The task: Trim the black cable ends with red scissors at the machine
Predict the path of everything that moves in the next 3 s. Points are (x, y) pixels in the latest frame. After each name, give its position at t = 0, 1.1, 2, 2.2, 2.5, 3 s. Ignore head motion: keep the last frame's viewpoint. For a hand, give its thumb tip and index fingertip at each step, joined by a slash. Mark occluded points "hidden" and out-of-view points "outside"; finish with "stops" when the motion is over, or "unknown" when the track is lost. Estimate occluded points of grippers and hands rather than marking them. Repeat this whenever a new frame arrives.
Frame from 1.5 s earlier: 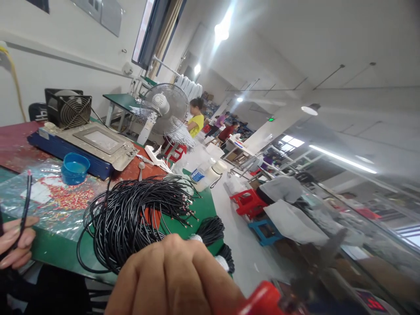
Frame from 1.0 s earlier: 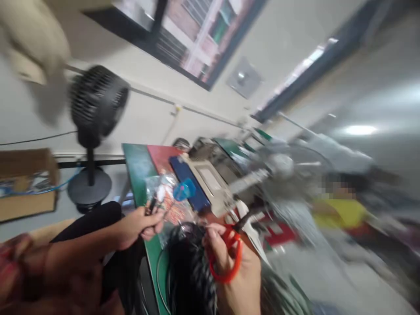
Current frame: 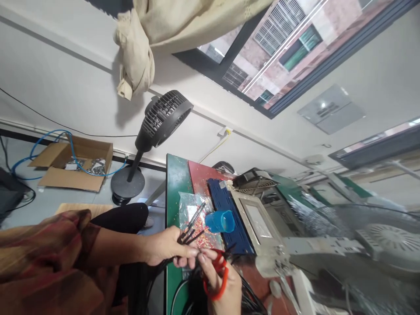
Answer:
red-handled scissors: (219, 267) (209, 265) (217, 264) (216, 266) (215, 267) (214, 263)
bunch of black cables: (177, 244) (185, 220) (187, 235) stops
single black cable: (196, 253) (199, 233) (203, 249) (204, 252) (205, 255) (203, 246)
left hand: (203, 253)/(197, 262) (207, 235)/(202, 234) (208, 250)/(200, 251) (208, 254)/(200, 254) (208, 256)/(201, 257) (208, 245)/(198, 249)
right hand: (199, 256)/(199, 254) (199, 253)/(198, 269) (208, 248)/(202, 264) (211, 251)/(204, 263) (210, 253)/(205, 266) (207, 248)/(200, 263)

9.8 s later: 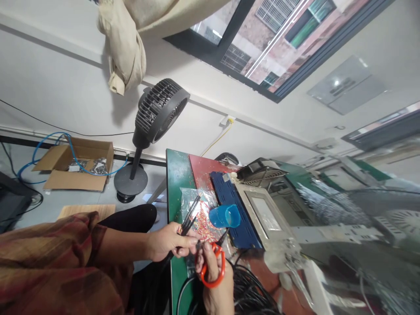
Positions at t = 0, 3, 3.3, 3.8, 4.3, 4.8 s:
red-handled scissors: (214, 258) hidden (245, 230) (278, 232) (313, 234) (300, 226)
bunch of black cables: (180, 234) (165, 228) (165, 228) (165, 223) stops
single black cable: (198, 242) hidden (228, 245) (259, 253) (294, 261) (285, 253)
single black cable: hidden (183, 211) (183, 212) (186, 214) (186, 217) (187, 219)
left hand: (200, 242)/(201, 246) (180, 221)/(186, 223) (180, 219)/(185, 223) (181, 222)/(179, 225) (182, 221)/(180, 228) (181, 225)/(180, 230)

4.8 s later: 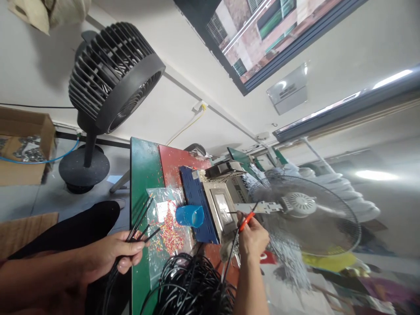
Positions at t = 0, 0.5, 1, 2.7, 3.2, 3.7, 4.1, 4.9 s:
red-handled scissors: (247, 220) (247, 219) (246, 219) (251, 224) (238, 240) (207, 234) (212, 236) (199, 288)
bunch of black cables: (126, 246) (126, 245) (126, 245) (125, 245) (120, 255) (118, 256) (119, 257) (133, 263)
single black cable: (234, 242) (234, 241) (234, 241) (236, 243) (218, 251) (188, 239) (193, 242) hidden
single black cable: (152, 234) (152, 235) (152, 234) (152, 236) (149, 241) (148, 243) (147, 245) (164, 258)
left hand: (144, 245)/(143, 251) (145, 245)/(143, 251) (145, 244)/(142, 250) (145, 245)/(142, 249) (142, 252)/(139, 257) (140, 255)/(138, 259) (141, 257)/(139, 257) (159, 265)/(156, 269)
right hand: (240, 211)/(241, 217) (240, 212)/(240, 217) (239, 212)/(239, 217) (242, 215)/(242, 218) (229, 225)/(231, 240) (204, 225)/(204, 234) (209, 230)/(207, 236) (174, 280)/(176, 262)

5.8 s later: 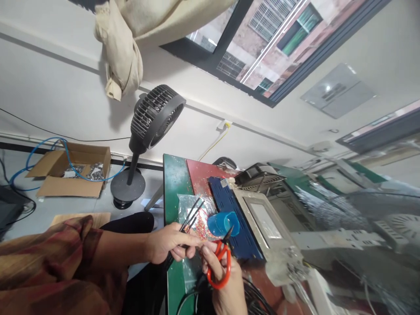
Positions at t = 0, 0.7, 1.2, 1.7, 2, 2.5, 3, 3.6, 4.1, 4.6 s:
red-handled scissors: (220, 258) (220, 260) (209, 262) (214, 264) (225, 260) (218, 262) (217, 262) (216, 258) (215, 263) (214, 269)
bunch of black cables: (179, 234) (177, 223) (181, 225) (183, 224) (184, 235) (186, 238) (186, 238) (184, 235) (183, 237) (183, 239)
single black cable: (200, 245) (197, 224) (199, 230) (202, 231) (206, 249) (205, 251) (205, 250) (203, 243) (204, 248) (202, 253)
left hand: (204, 242)/(194, 248) (200, 224)/(195, 230) (203, 229)/(196, 233) (204, 231)/(199, 232) (207, 249)/(202, 247) (207, 250)/(196, 256) (208, 250)/(195, 255) (207, 240)/(197, 244) (206, 249)/(196, 250) (202, 254)/(197, 255)
right hand: (203, 246)/(202, 245) (208, 251)/(205, 249) (199, 253)/(191, 255) (201, 247)/(204, 269) (218, 243)/(212, 258) (211, 248)/(208, 256) (211, 246)/(207, 257) (210, 242)/(201, 256) (210, 246)/(203, 264) (208, 251)/(202, 271)

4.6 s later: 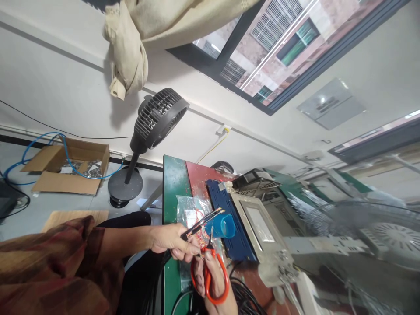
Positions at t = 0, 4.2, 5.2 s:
red-handled scissors: (211, 269) (301, 237) (285, 232)
bunch of black cables: (182, 239) (171, 225) (172, 228)
single black cable: (199, 253) (299, 264) (284, 254)
left hand: (200, 254)/(194, 255) (184, 225)/(188, 229) (185, 232)/(190, 236)
right hand: (206, 251)/(199, 270) (290, 219)/(290, 238) (274, 214)/(278, 228)

